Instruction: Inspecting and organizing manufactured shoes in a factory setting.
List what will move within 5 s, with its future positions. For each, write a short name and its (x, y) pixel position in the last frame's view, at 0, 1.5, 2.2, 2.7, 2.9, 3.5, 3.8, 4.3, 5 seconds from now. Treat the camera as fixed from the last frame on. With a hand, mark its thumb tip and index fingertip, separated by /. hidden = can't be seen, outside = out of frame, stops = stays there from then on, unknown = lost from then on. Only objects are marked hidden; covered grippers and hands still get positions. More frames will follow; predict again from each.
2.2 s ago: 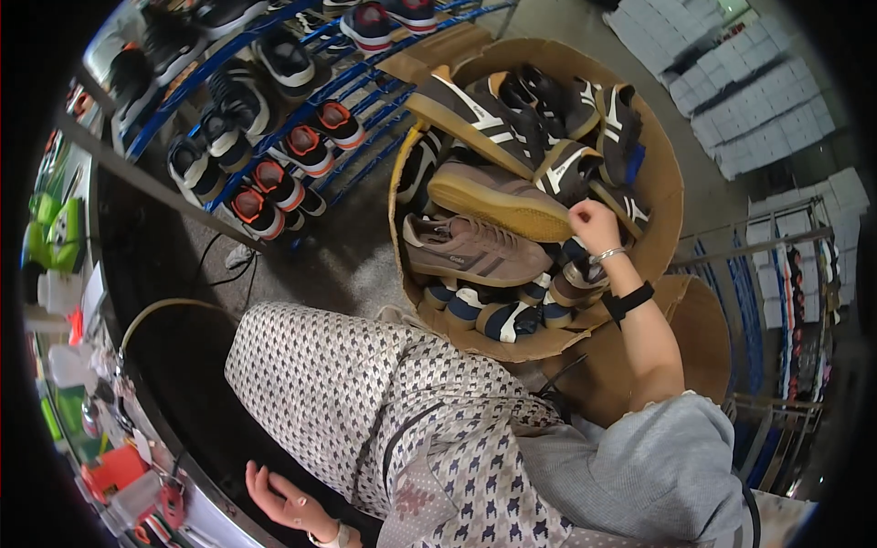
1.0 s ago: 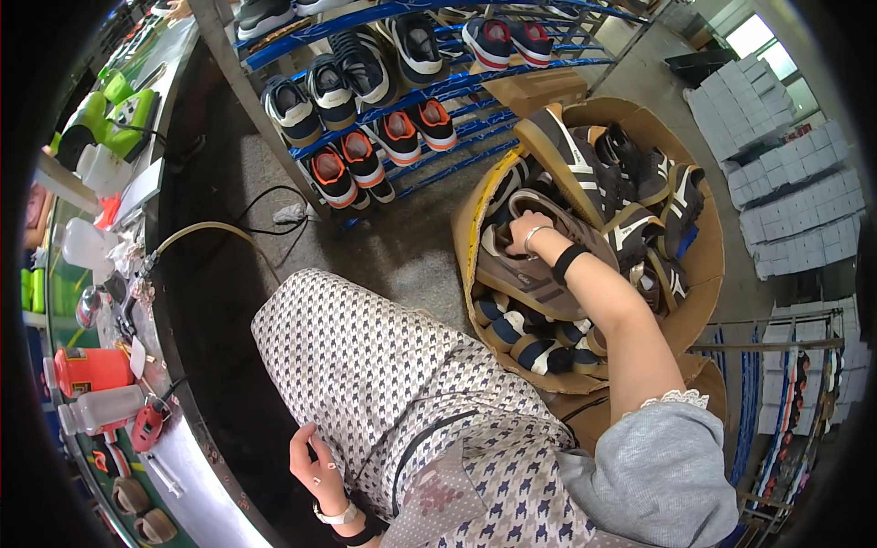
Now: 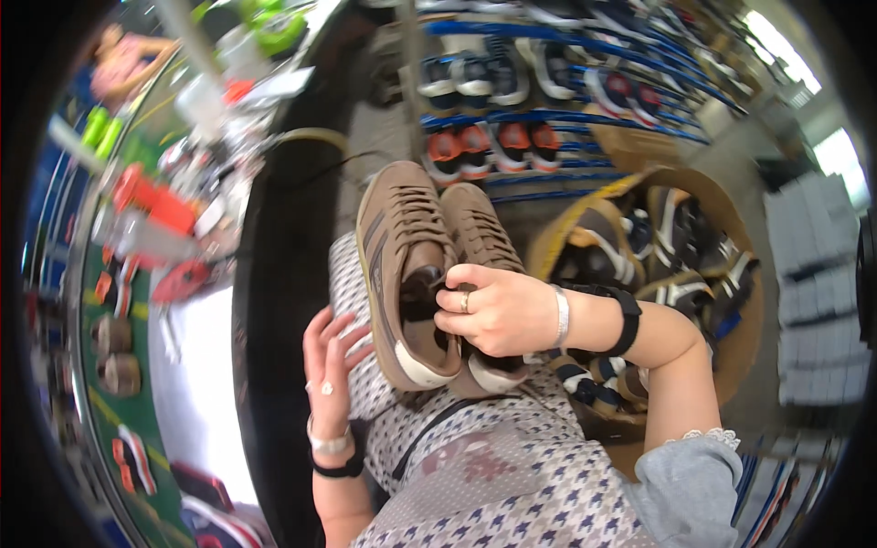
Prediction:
brown suede sneaker: (407, 271) (366, 324) (362, 328) (389, 362) (402, 379) (382, 366) (379, 368) (398, 385) (374, 382)
brown suede sneaker: (485, 267) (423, 296) (420, 293) (425, 288) (448, 312) (420, 303) (416, 301) (438, 301) (421, 302)
left hand: (338, 342)/(334, 317) (389, 357)/(395, 339) (387, 361)/(390, 335) (377, 317)/(368, 303) (364, 312)/(353, 282) (326, 326)/(333, 294) (328, 320)/(331, 289) (427, 309)/(397, 278) (372, 318)/(373, 278)
right hand: (490, 340)/(478, 329) (440, 390)/(433, 388) (441, 388)/(422, 382) (450, 370)/(433, 354) (465, 368)/(440, 345) (454, 368)/(429, 359) (456, 364)/(432, 357) (457, 381)/(446, 380) (445, 399)/(436, 393)

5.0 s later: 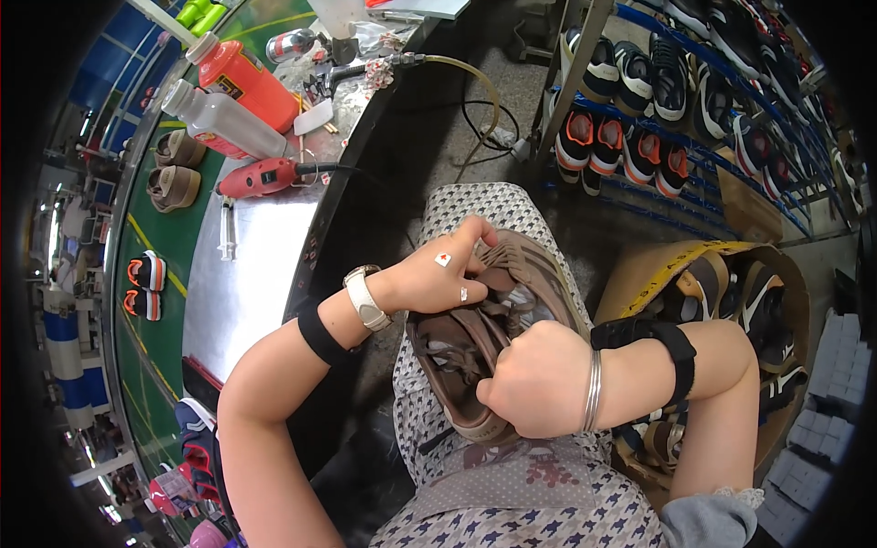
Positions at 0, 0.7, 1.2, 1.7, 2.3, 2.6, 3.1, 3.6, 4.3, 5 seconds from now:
brown suede sneaker: (452, 359) (448, 355) (447, 355) (443, 356) (435, 355) (436, 354) (455, 355) (459, 343) stops
brown suede sneaker: (532, 290) (531, 300) (531, 302) (526, 303) (524, 310) (527, 308) (538, 299) (547, 304) (539, 312) (549, 314)
left hand: (473, 287)/(489, 244) (461, 301)/(481, 257) (465, 315)/(479, 265) (461, 311)/(484, 265) (447, 316)/(469, 272) (451, 316)/(475, 270) (500, 313)/(487, 264) (525, 368)/(555, 326) (517, 366)/(516, 355) (508, 339)/(512, 298)
right hand: (521, 405)/(513, 394) (501, 419)/(503, 414) (499, 430)/(501, 426) (495, 426)/(499, 421) (486, 439)/(486, 432) (492, 438)/(495, 431) (526, 401)/(513, 373) (567, 360)/(575, 348) (555, 324)/(558, 312) (528, 244)/(541, 235)

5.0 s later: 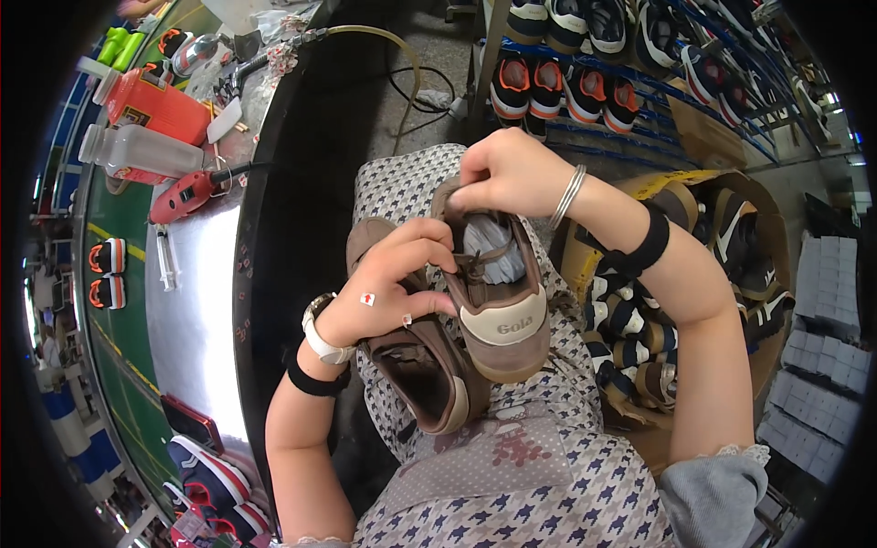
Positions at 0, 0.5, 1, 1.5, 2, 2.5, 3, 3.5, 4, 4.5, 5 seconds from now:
brown suede sneaker: (408, 342) (408, 342) (408, 342) (408, 342) (408, 342) (408, 342) (408, 342) (408, 342) (421, 249) (419, 245) (114, 310)
brown suede sneaker: (496, 281) (501, 293) (458, 300) (468, 297) (479, 292) (476, 292) (494, 288) (518, 241) (508, 201) (506, 140) (114, 270)
left hand: (456, 315)/(451, 271) (453, 313)/(455, 268) (419, 307)/(418, 259) (434, 226)/(401, 179) (426, 209)/(417, 167) (409, 207)/(401, 158) (416, 211)/(410, 171) (405, 352)/(359, 288) (454, 273)/(412, 233) (279, 380)/(266, 379) (242, 382)/(228, 382)
right hand: (461, 208)/(476, 195) (460, 207)/(415, 194) (434, 192)/(413, 186) (430, 186)/(396, 186) (441, 182)/(372, 157) (438, 186)/(364, 133) (449, 187)/(380, 138) (514, 230)/(496, 221) (519, 337)/(497, 298) (576, 388)/(516, 352) unknown

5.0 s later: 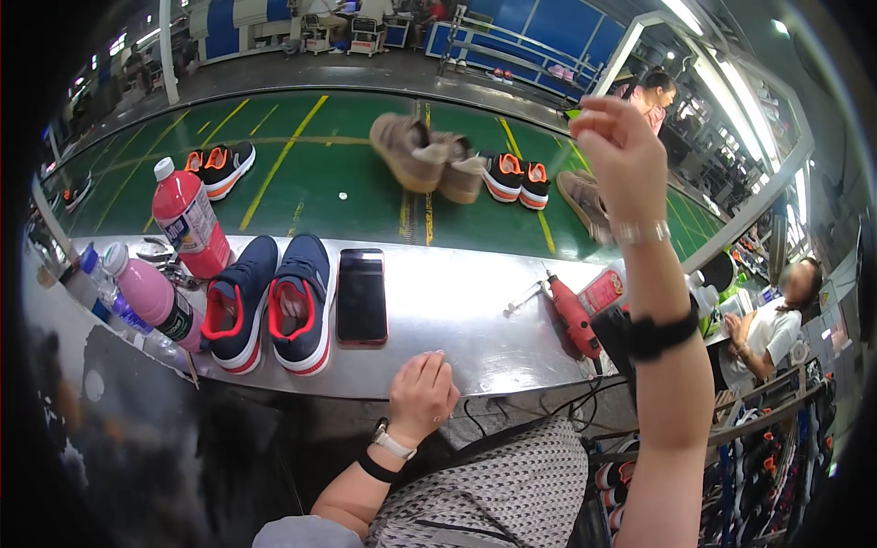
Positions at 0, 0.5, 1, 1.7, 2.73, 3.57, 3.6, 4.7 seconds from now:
pair of navy sneakers with white soles: (702, 499) (702, 499) (702, 499) (692, 513) outside outside stops
grey sneaker with white stripes: hidden hidden hidden hidden (683, 503) (683, 503) (683, 503) (668, 526)
left hand: (446, 380)/(446, 367) (452, 376)/(455, 373) (506, 500)/(521, 493) (512, 497)/(521, 493) (509, 497)/(519, 493) (511, 493)/(522, 492) (512, 493)/(522, 492) (550, 510)/(565, 498)
right hand: (584, 153)/(579, 123) outside outside (680, 517)/(680, 514) outside outside outside (659, 542)/(666, 538)

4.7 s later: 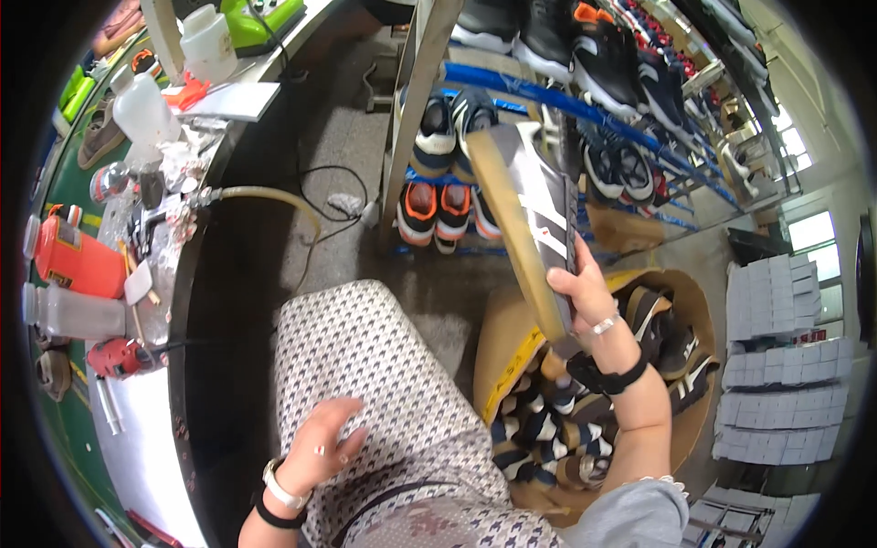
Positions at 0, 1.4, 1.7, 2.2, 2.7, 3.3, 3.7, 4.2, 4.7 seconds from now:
grey sneaker with white stripes: (532, 226) (329, 347) (326, 318) (355, 379) (337, 385) (377, 356) (161, 441) hidden hidden
grey sneaker with white stripes: (566, 147) (566, 147) (566, 147) (566, 147) (564, 149) (515, 287) (153, 325) hidden hidden
left hand: (364, 438)/(358, 404) (370, 460)/(292, 378) (365, 402)/(306, 361) (341, 388)/(341, 365) (329, 395)/(318, 370) (349, 433)/(338, 372) outside/(130, 529) (254, 485)/(235, 472) (334, 424)/(292, 388)
right hand: (545, 274)/(555, 225) (399, 436)/(395, 432) (371, 451)/(364, 442) (520, 169)/(519, 169) (541, 173)/(585, 149) (543, 383)/(594, 313) (203, 514)/(129, 456) (266, 480)/(260, 480) (356, 486)/(350, 481)

